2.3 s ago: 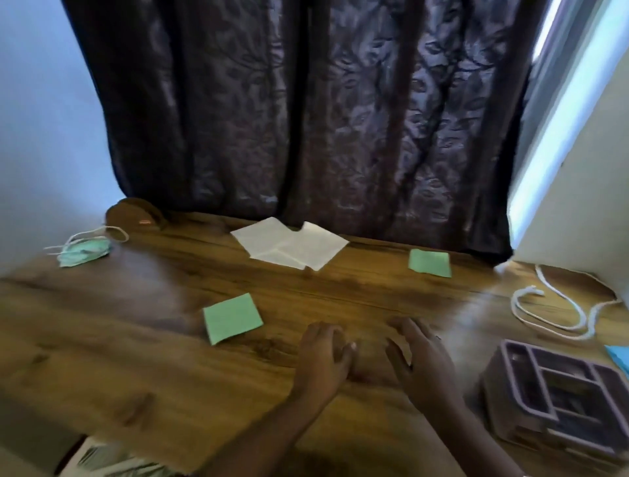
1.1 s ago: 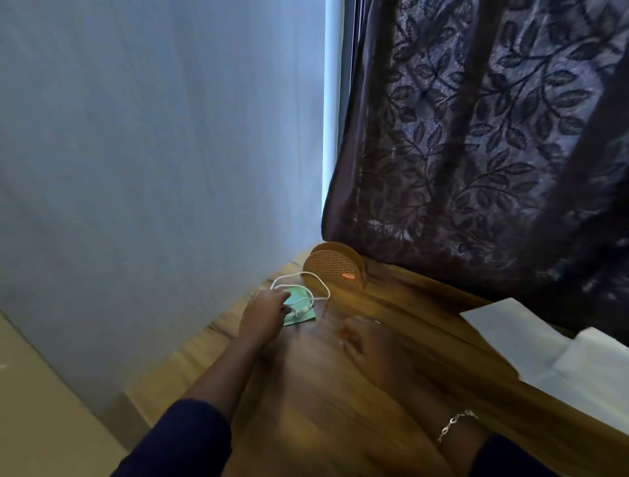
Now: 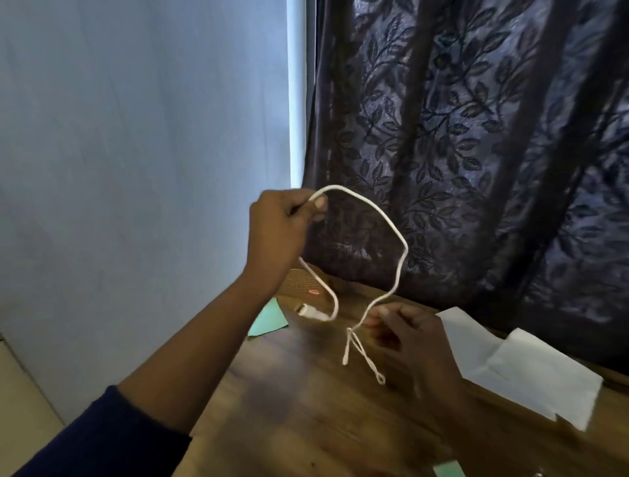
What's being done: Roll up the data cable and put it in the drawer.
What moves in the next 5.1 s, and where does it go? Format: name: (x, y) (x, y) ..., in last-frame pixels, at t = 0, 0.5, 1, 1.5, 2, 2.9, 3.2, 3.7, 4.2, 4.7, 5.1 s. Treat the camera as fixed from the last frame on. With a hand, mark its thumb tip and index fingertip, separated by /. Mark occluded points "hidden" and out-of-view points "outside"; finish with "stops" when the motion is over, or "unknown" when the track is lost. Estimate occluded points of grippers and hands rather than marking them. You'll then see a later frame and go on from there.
white data cable: (378, 256) (590, 367) outside outside hidden outside outside outside outside hidden hidden
left hand: (319, 195)/(326, 188) (407, 259)/(416, 251) (585, 459)/(538, 421) outside outside outside outside outside outside outside outside
right hand: (380, 307)/(367, 314) (560, 336)/(579, 364) outside (625, 467)/outside outside outside outside outside outside outside outside

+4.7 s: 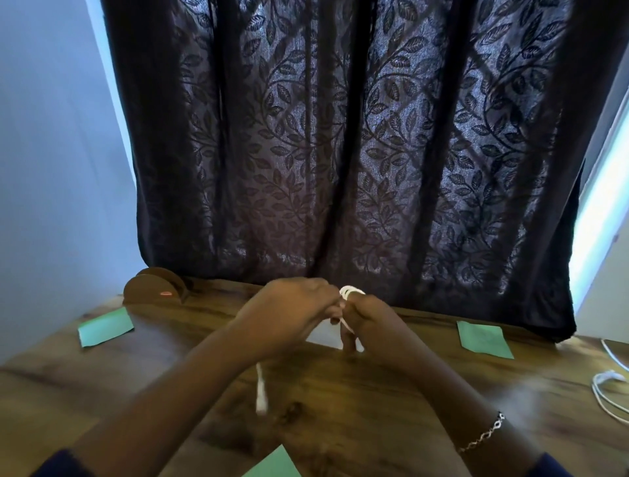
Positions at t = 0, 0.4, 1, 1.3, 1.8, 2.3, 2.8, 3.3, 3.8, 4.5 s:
white data cable: (349, 298) (334, 342) (367, 303) (324, 342) (339, 377) (345, 375) (351, 386) (341, 359) (351, 347) (339, 359)
left hand: (342, 313)/(335, 318) (339, 282)/(329, 309) (334, 336)/(341, 326) (330, 330)/(342, 334) (336, 333)/(342, 338) (335, 369)/(348, 330) (326, 363)/(344, 344) (323, 344)/(336, 333) (329, 334)/(348, 327) (318, 336)/(334, 334)
right hand: (338, 297)/(335, 320) (343, 289)/(338, 330) (362, 287)/(346, 304) (329, 328)/(319, 359) (332, 333)/(345, 373) (344, 332)/(335, 383) (325, 359)/(328, 392) (322, 352)/(317, 364) (335, 343)/(341, 339) (346, 345)/(339, 330)

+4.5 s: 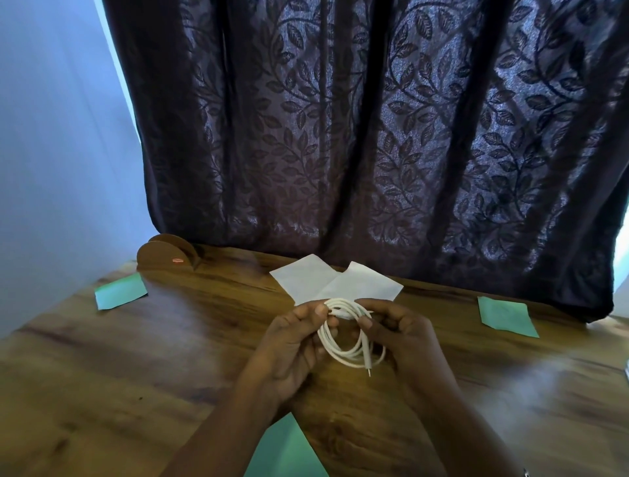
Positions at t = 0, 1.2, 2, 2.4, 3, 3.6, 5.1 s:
white data cable: (350, 334) (354, 340) (364, 340) (363, 343) (376, 361) (465, 476) outside
left hand: (328, 310)/(345, 308) (341, 337)/(334, 334) (350, 338)/(351, 337) (358, 344)/(351, 319) (369, 360)/(367, 331) (453, 450)/(456, 436) outside
right hand: (358, 320)/(351, 304) (349, 331)/(348, 326) (360, 331)/(365, 330) (364, 321)/(370, 299) (391, 334)/(369, 345) (479, 453)/(469, 472) outside

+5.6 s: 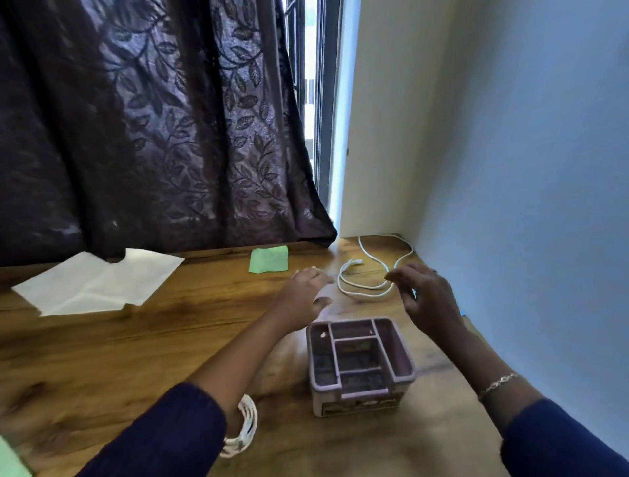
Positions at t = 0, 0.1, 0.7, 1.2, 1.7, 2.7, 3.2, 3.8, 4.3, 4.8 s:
white data cable: (371, 269) (371, 269) (373, 270) (375, 275) (374, 257) (354, 216) (338, 200) (329, 194) (283, 213) (325, 205)
left hand: (330, 295)/(334, 277) (332, 298)/(340, 282) (328, 282)/(335, 274) (340, 294)/(349, 286) (337, 276)/(333, 262) (342, 201)/(344, 209) (333, 170)/(326, 183) (289, 200)/(287, 221) (264, 171)/(264, 185) (269, 239)/(260, 245)
right hand: (400, 286)/(389, 280) (390, 278)/(379, 274) (361, 272)/(350, 271) (354, 265)/(350, 261) (363, 217)/(359, 213) (361, 166)/(353, 170) (334, 171)/(337, 190) (377, 134)/(375, 134) (270, 211)/(271, 244) (338, 141)/(314, 150)

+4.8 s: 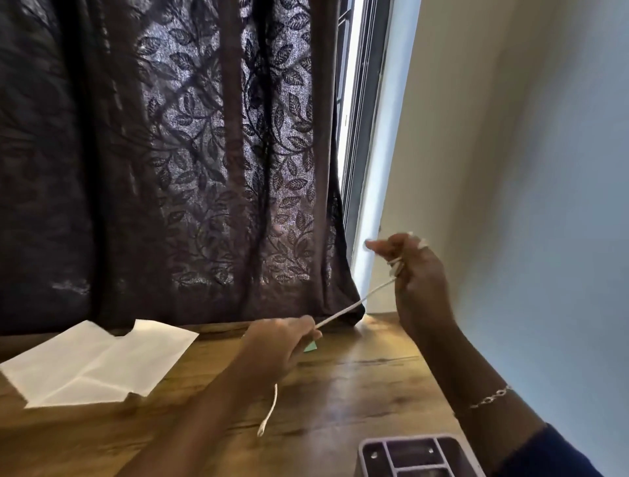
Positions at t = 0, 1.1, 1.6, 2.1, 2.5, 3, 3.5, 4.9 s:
white data cable: (374, 292) (357, 296) (334, 336) (331, 333) (320, 381) (319, 381) (303, 387) (316, 367)
left hand: (319, 334)/(306, 338) (307, 342)/(304, 340) (322, 322)/(323, 328) (316, 346)/(306, 346) (331, 339)/(334, 347) (323, 325)/(320, 380) (314, 327)/(297, 374) (306, 370)/(302, 352)
right hand: (403, 234)/(379, 242) (340, 293)/(338, 313) (340, 299)/(309, 325) (304, 349)/(325, 379) (302, 397)/(307, 419) (301, 368)/(285, 385) (293, 353)/(284, 371) (320, 353)/(307, 357)

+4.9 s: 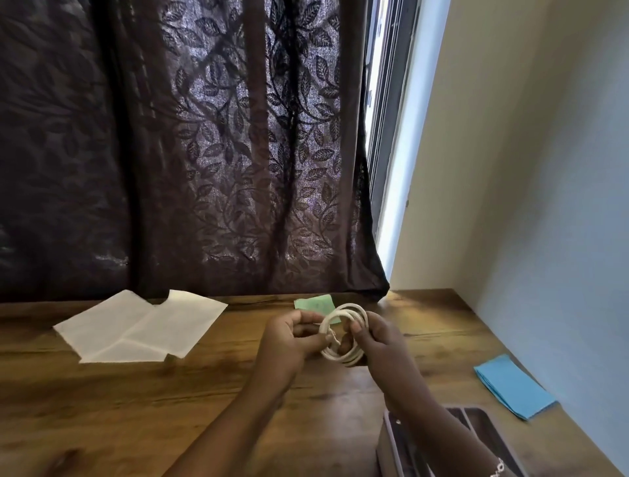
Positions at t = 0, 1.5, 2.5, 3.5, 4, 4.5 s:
white data cable: (344, 334) (337, 326) (339, 346) (313, 327) (319, 338) (315, 344)
left hand: (334, 337)/(330, 319) (328, 326)/(332, 315) (336, 322)/(341, 329) (297, 315)/(307, 317) (306, 326)/(313, 316) (302, 325)/(315, 319)
right hand: (347, 321)/(335, 324) (343, 338)/(334, 317) (346, 336)/(350, 308) (344, 343)/(346, 340) (342, 322)/(345, 322) (327, 342)/(325, 332)

